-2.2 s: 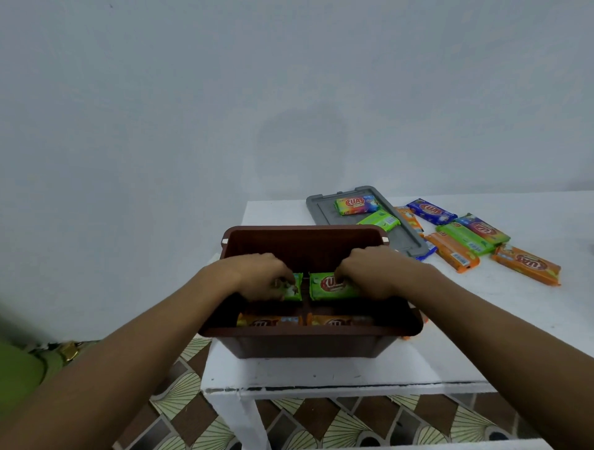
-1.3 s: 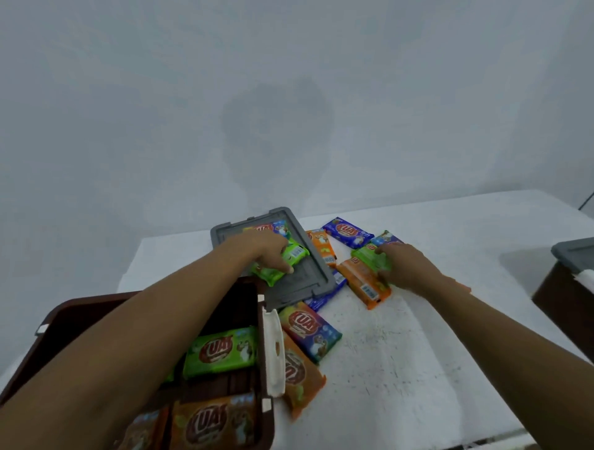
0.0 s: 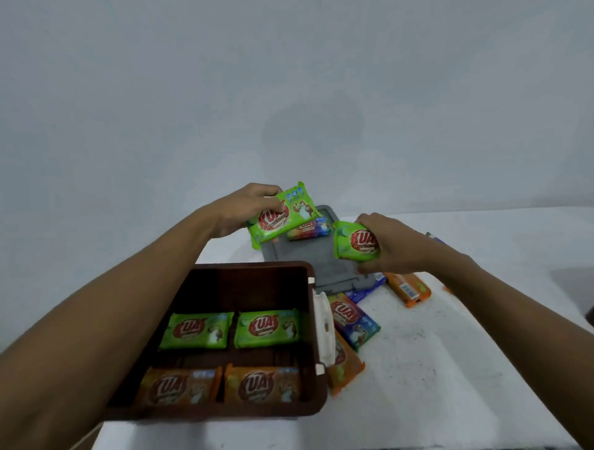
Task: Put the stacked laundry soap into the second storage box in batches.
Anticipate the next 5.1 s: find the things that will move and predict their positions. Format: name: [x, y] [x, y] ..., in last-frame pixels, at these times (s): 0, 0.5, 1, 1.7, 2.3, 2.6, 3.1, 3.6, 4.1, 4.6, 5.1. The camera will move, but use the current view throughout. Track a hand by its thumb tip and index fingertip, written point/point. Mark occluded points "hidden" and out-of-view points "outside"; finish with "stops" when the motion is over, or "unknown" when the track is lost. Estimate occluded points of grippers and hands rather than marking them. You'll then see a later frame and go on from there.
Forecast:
green soap packet: [283, 214] [194, 289] [201, 333] [198, 331] stops
green soap packet: [358, 241] [266, 286] [254, 330] [257, 327] [264, 323] stops
orange soap packet: [407, 286] [407, 286] [407, 286] [407, 286] [407, 286] [407, 286] [413, 289] [442, 257] [399, 246] [233, 296] [183, 367]
orange soap packet: [482, 296] [482, 296] [482, 296] [482, 296] [482, 296] [470, 290] [486, 300] [495, 296] [464, 296] [331, 289] [253, 376]
left hand: [285, 210]/[288, 210] [200, 317]/[212, 264] [192, 341]/[204, 310] [187, 333]/[194, 318] [282, 276]/[279, 269] [392, 289]/[402, 272] [406, 292]/[430, 276] [452, 236]/[462, 262] [419, 242]/[417, 243] [243, 297]/[257, 290] [184, 367]/[207, 356]
right hand: [354, 272]/[353, 234] [257, 321]/[266, 265] [260, 344]/[261, 298] [266, 346]/[268, 315] [362, 279]/[358, 268] [467, 311]/[480, 281] [479, 314]/[499, 288] [482, 312]/[504, 288] [462, 285]/[458, 278] [329, 268]/[351, 252] [270, 365]/[260, 353]

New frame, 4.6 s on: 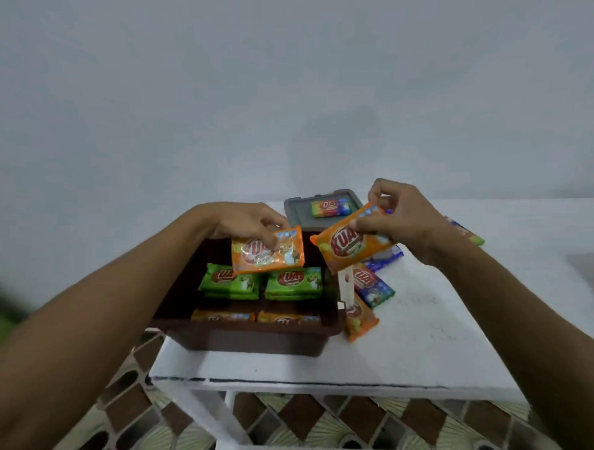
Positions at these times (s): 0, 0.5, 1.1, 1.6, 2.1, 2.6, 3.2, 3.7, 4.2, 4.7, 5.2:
orange soap packet: [267, 251] [218, 312] [217, 313] [222, 317] stops
orange soap packet: [352, 238] [279, 318] [278, 319] [287, 319] stops
rainbow soap packet: [330, 207] [330, 207] [330, 207] [330, 207] [339, 207] [331, 212] [341, 199] [273, 216] [241, 277] [240, 275] [234, 280]
rainbow soap packet: [371, 285] [371, 285] [371, 285] [371, 285] [379, 288] [422, 279] [430, 257] [322, 228] [282, 278] [281, 277] [291, 275]
left hand: [277, 250]/[288, 246] [224, 308]/[242, 303] [237, 305]/[247, 302] [285, 238]/[290, 237] [338, 211]/[337, 210] [334, 222]/[334, 202] [349, 210]/[344, 183] [277, 236]/[279, 194] [228, 290]/[244, 255] [230, 287]/[242, 251] [254, 264]/[245, 254]
right hand: [351, 222]/[370, 209] [296, 309]/[287, 302] [288, 302]/[285, 296] [365, 265]/[381, 259] [390, 290]/[394, 281] [425, 288]/[408, 262] [411, 267]/[417, 241] [311, 248]/[317, 209] [287, 278]/[286, 261] [287, 279]/[295, 264] [351, 253]/[345, 256]

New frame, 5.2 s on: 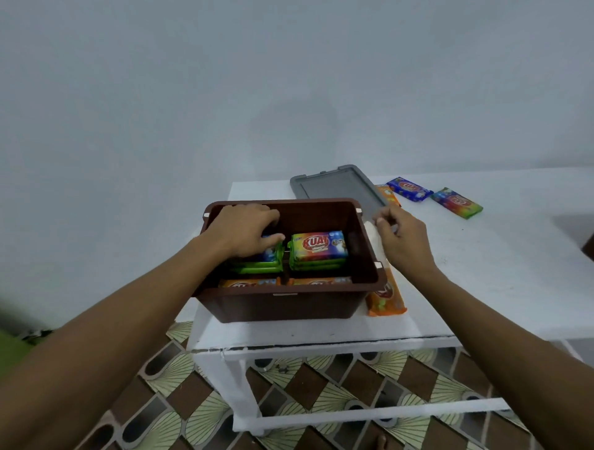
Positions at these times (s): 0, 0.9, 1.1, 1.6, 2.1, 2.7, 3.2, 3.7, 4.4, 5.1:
rainbow soap packet: [457, 202] [457, 202] [457, 202] [456, 200] [461, 212] [470, 219] [359, 208] [317, 279] [317, 279] [327, 279]
orange soap packet: [385, 295] [454, 258] [455, 256] [452, 257] [450, 256] [445, 199] [273, 247] [251, 280] [249, 280] [257, 279]
left hand: [285, 233]/[273, 225] [458, 262]/[448, 238] [459, 268]/[449, 242] [456, 259]/[429, 235] [463, 269]/[443, 239] [453, 217]/[439, 181] [291, 239]/[285, 240] [261, 278]/[259, 279] [267, 270]/[270, 263] [377, 199]/[376, 197]
right hand: [379, 218]/[374, 221] [486, 249]/[492, 256] [489, 239]/[485, 241] [458, 222]/[457, 208] [466, 222]/[474, 210] [461, 216]/[467, 204] [352, 192]/[354, 189] [319, 277]/[306, 270] [327, 266]/[315, 264] [452, 186]/[433, 180]

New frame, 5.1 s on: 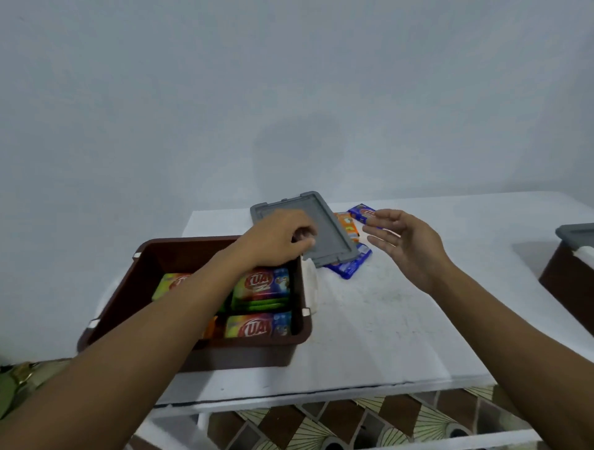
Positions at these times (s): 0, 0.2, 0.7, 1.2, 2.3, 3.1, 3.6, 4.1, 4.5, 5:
gray box lid: [304, 226] [304, 226] [381, 240] [436, 267] [451, 271] stops
blue soap packet: [351, 263] [351, 263] [351, 263] [356, 258] [315, 192] [219, 233] [191, 281] [195, 283] [194, 283] [204, 296]
blue soap packet: [363, 213] [363, 213] [363, 213] [363, 213] [366, 212] [294, 212] [257, 278] [258, 279] [258, 281] [272, 294]
left hand: [314, 238]/[315, 234] [344, 224]/[346, 226] [335, 218]/[337, 222] [362, 255]/[351, 241] [318, 178]/[314, 183] [238, 237]/[232, 221] [190, 299]/[202, 262] [198, 298]/[212, 253] [199, 298]/[209, 254] [210, 312]/[223, 263]
right hand: [392, 222]/[374, 216] [382, 246]/[363, 235] [397, 264]/[417, 273] [406, 260]/[395, 246] [362, 223]/[375, 209] [290, 238]/[289, 197] [255, 292]/[246, 254] [254, 292]/[245, 252] [254, 298]/[249, 258] [266, 311]/[259, 269]

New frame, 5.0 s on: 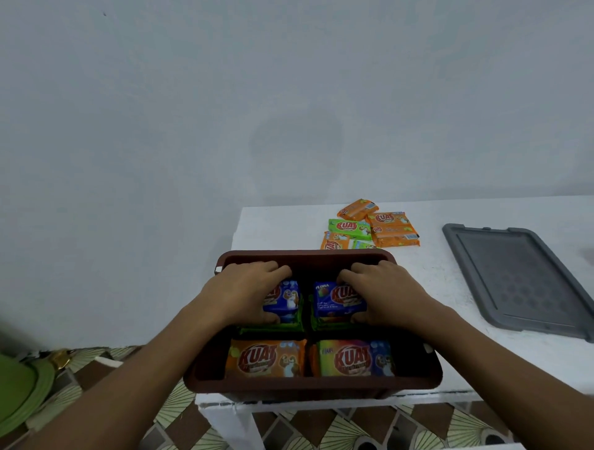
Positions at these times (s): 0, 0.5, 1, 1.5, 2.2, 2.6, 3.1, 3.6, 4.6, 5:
blue soap packet: [278, 297] [264, 297] stops
orange soap packet: [357, 210] [357, 210] [357, 210] [356, 212] [338, 191] [292, 206] [267, 260] [259, 329] [248, 355] [248, 356]
orange soap packet: [389, 219] [389, 219] [389, 219] [382, 227] [394, 202] [370, 211] [344, 264] [345, 331] [340, 354] [336, 354]
left hand: [284, 313]/[294, 264] [307, 253]/[303, 241] [350, 228]/[344, 221] [358, 222]/[347, 206] [347, 192]/[341, 192] [297, 191]/[301, 200] [282, 256]/[284, 248] [269, 316]/[281, 320] [269, 345]/[268, 341] [270, 338]/[272, 339]
right hand: [341, 315]/[330, 272] [350, 257]/[351, 259] [401, 238]/[396, 232] [386, 236]/[388, 221] [396, 199]/[381, 213] [377, 200]/[354, 212] [334, 268]/[340, 254] [338, 322]/[324, 314] [333, 345]/[329, 335] [330, 352]/[327, 334]

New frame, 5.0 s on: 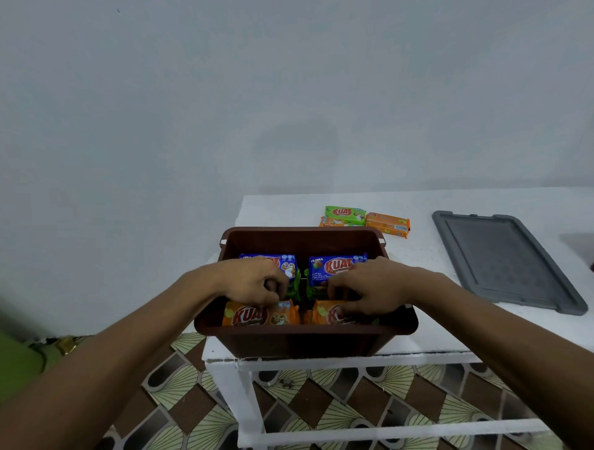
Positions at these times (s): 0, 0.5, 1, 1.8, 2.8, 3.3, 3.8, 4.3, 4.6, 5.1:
orange soap packet: [387, 224] [387, 224] [387, 224] [387, 224] [383, 221] [397, 197] [361, 205] [335, 264] stops
orange soap packet: [334, 223] [334, 223] [334, 223] [334, 223] [329, 230] [317, 198] [296, 193] [280, 265] [279, 264] [274, 264]
left hand: [280, 297]/[282, 299] [282, 297]/[287, 297] [281, 295]/[292, 295] [280, 284]/[299, 262] [345, 232]/[328, 219] [324, 209]/[316, 195] [311, 210]/[301, 177] [286, 282]/[291, 247] [285, 281]/[302, 247] [291, 277]/[292, 250]
right hand: [333, 307]/[331, 295] [319, 312]/[305, 300] [331, 266]/[299, 260] [331, 270]/[303, 261] [388, 231]/[383, 209] [405, 189]/[388, 195] [354, 224]/[350, 193] [336, 278]/[327, 243] [337, 278]/[324, 244] [333, 278]/[350, 256]

